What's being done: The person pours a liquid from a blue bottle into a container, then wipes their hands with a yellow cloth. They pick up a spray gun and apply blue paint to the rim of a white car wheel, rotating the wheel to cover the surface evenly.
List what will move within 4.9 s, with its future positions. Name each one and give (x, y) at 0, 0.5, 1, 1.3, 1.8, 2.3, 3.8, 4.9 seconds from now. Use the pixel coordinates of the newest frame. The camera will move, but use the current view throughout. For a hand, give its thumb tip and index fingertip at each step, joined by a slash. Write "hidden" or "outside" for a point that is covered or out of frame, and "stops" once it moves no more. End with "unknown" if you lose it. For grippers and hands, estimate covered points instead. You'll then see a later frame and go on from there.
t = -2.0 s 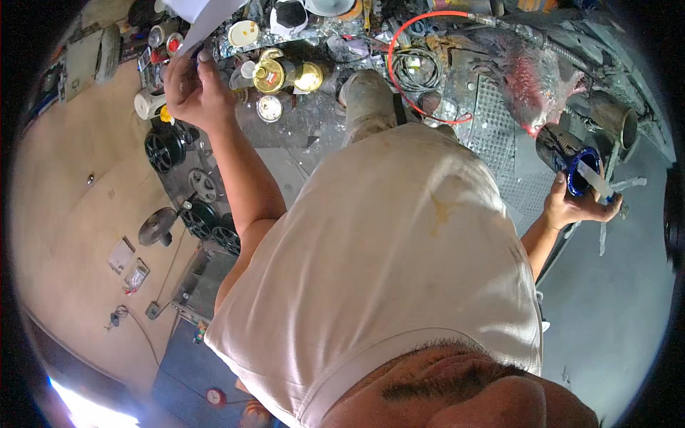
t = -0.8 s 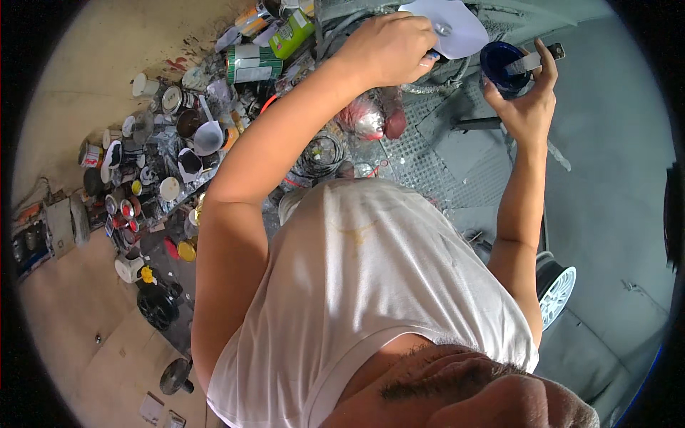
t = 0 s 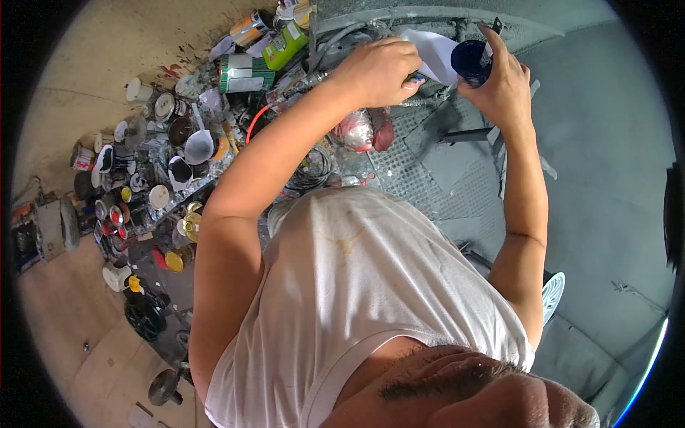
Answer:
blue paint cup with stir stick: (472, 62) (467, 59) (485, 52) (487, 53) (475, 57) (462, 55) (136, 165) (125, 166)
left hand: (418, 82)/(414, 67) (415, 87)/(413, 72) (415, 89)/(410, 75) (410, 92)/(409, 77) (407, 92)/(411, 71) (407, 89)/(412, 69) (234, 283)/(233, 283) (265, 314)/(269, 314)
right hand: (465, 76)/(481, 25) (463, 75)/(468, 20) (477, 61)/(506, 9) (476, 66)/(508, 13) (468, 70)/(485, 14) (462, 71)/(463, 13) (139, 171)/(118, 125) (126, 177)/(118, 153)

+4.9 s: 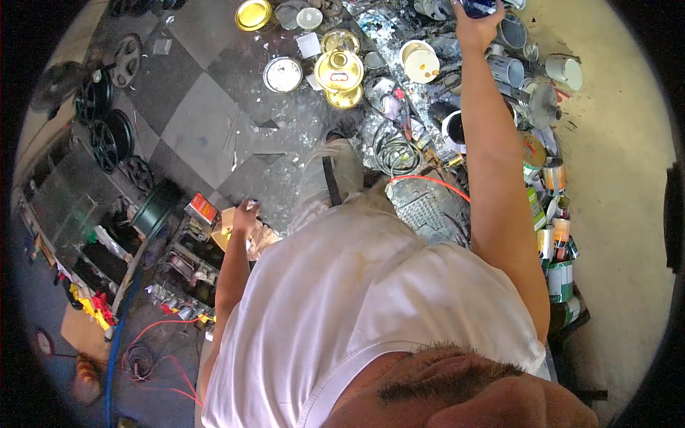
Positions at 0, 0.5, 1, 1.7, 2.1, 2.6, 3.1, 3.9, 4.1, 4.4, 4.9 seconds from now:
left hand: (259, 205)/(254, 202) (268, 167)/(263, 161) (260, 183)/(255, 175) (278, 136)/(273, 131) (340, 131)/(339, 128) (362, 180)/(366, 199) (385, 198)/(379, 206) (400, 195)/(396, 202) (416, 246)/(403, 263) (380, 219)/(382, 215) (342, 161)/(344, 154)
right hand: (459, 2)/(503, 5) (480, 15)/(498, 3) (474, 17)/outside (466, 96)/(490, 77) (420, 196)/(428, 184) (398, 276)/(400, 269) (368, 291)/(369, 285) (388, 304)/(387, 289) (373, 290)/(370, 276) (271, 261)/(266, 259) (238, 259)/(232, 256)

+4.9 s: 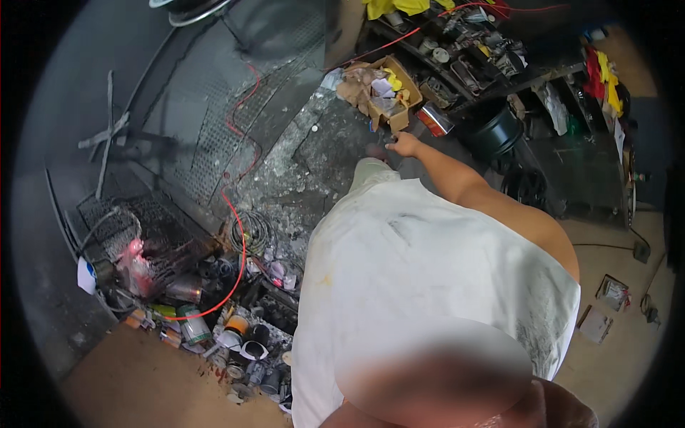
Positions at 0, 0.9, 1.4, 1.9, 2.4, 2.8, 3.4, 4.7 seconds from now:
yellow wiping cloth: (445, 4) (445, 4) (445, 4) (445, 4) (456, 3) (449, 13) (352, 146) (283, 232)
left hand: (299, 272)/(299, 273) (353, 256)/(349, 255) (361, 266)/(359, 266) (362, 243)/(358, 245) (377, 244)/(371, 249) (380, 171)/(363, 173) (332, 144)/(329, 138) (287, 245)/(283, 249)
right hand: (385, 147)/(393, 139) (448, 9)/(460, 14) (450, 16)/(456, 26) (464, 30)/(469, 34) (437, 18)/(439, 15) (433, 21)/(432, 22) (331, 137)/(329, 149) (273, 221)/(274, 223)

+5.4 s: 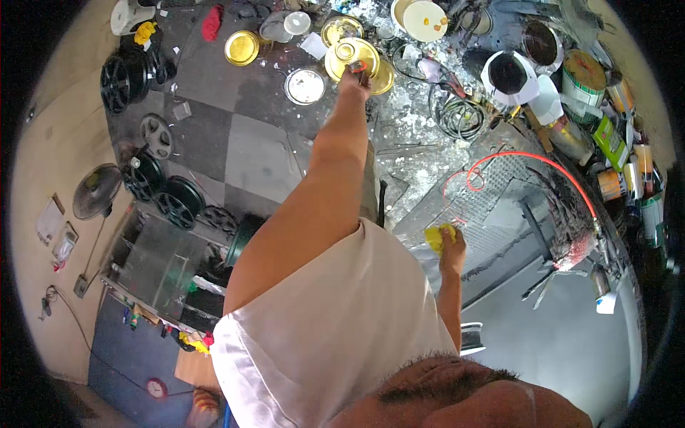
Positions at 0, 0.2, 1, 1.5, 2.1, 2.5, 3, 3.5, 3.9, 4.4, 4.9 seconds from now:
yellow wiping cloth: (438, 236) (438, 242) (424, 239) (413, 236) (404, 247) (431, 257) (416, 220) (416, 241) (418, 240) (426, 237) (435, 254)
gold can with green and white label: (351, 61) (349, 63) (344, 58) (359, 73) (442, 229) (467, 293) (444, 193) (346, 75) (346, 56) (355, 55) (359, 63)
left hand: (343, 67)/(355, 66) (348, 62)/(356, 61) (347, 53)/(349, 51) (373, 78)/(360, 68) (434, 228)/(443, 225) (448, 281)/(453, 282) (434, 194)/(441, 186) (348, 89)/(346, 74) (340, 67)/(343, 53) (367, 78)/(363, 68) (451, 253)/(439, 260)
right hand: (447, 230)/(447, 227) (446, 233)/(446, 231) (429, 235)/(431, 229) (422, 237)/(422, 231) (410, 252)/(407, 246) (432, 260)/(435, 253) (420, 228)/(420, 218) (426, 244)/(428, 237) (430, 243)/(429, 237) (437, 243)/(438, 235) (435, 253)/(442, 249)

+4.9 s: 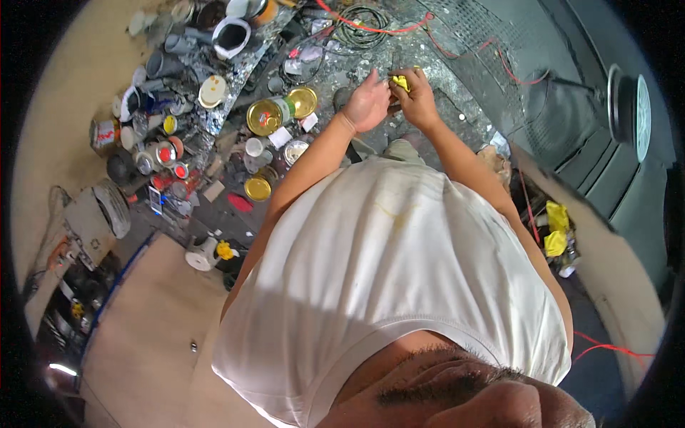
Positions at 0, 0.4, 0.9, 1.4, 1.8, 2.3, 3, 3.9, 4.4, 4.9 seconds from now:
yellow wiping cloth: (399, 82) (491, 111) (528, 149) (524, 146) (520, 140) (516, 133) (510, 121) (500, 113) (525, 127) (522, 175)
left hand: (370, 67)/(409, 79) (472, 107)/(488, 120) (524, 142)/(528, 163) (523, 163)/(521, 160) (520, 167)/(522, 153) (506, 127)/(512, 116) (518, 100)/(514, 105) (499, 104)/(495, 104) (494, 98)/(490, 99) (495, 140)/(494, 136)
right hand: (394, 83)/(396, 73) (510, 107)/(502, 102) (546, 156)/(541, 150) (539, 145)/(531, 140) (534, 140)/(526, 133) (546, 153)/(542, 138) (547, 161)/(529, 131) (552, 169)/(535, 134) (502, 146)/(494, 127) (507, 145)/(498, 141)

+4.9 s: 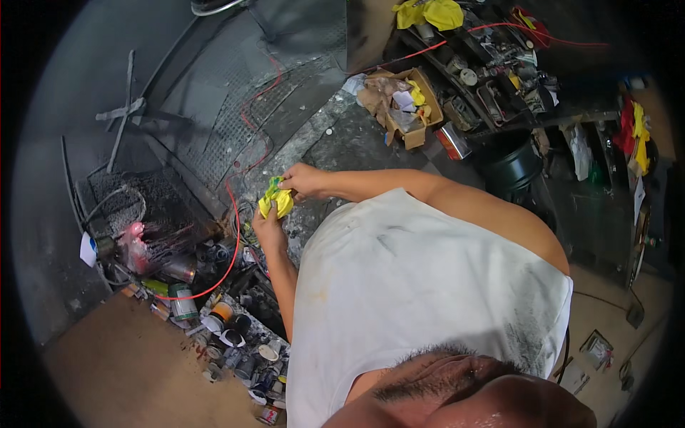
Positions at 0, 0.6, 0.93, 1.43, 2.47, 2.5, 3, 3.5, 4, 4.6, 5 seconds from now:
white paper paint strainer: (88, 249) (88, 249) (88, 249) (88, 249) (88, 249) (88, 249) (88, 249) (88, 249) (88, 249) (92, 188) (116, 188)
metal spray gun: (107, 259) (107, 259) (107, 259) (107, 259) hidden hidden hidden hidden (115, 258) (118, 203) (139, 193)
yellow wiping cloth: (276, 199) (305, 194) (288, 177) (321, 184) (512, 80) (512, 80) hidden hidden hidden hidden hidden
orange-red air hose: (230, 265) (230, 265) (230, 265) (230, 265) (230, 265) (230, 265) (230, 265) (230, 265) (230, 265) (204, 176) (222, 160)
left hand: (273, 202)/(273, 196) (290, 192)/(296, 194) (276, 182)/(278, 180) (308, 189)/(309, 185) (282, 223)/(276, 220) (281, 218)/(275, 214) (258, 272)/(254, 270) (161, 270)/(156, 276) (139, 266)/(142, 273) (154, 206)/(159, 215) (143, 201)/(134, 208)
right hand: (276, 184)/(278, 191) (302, 183)/(307, 182) (303, 176)/(296, 164) (326, 187)/(314, 178) (376, 107)/(378, 103) (365, 124)/(367, 117) (311, 161)/(309, 157) (304, 154)/(304, 146) (224, 169)/(227, 164) (129, 213)/(129, 198) (162, 189)/(153, 191)

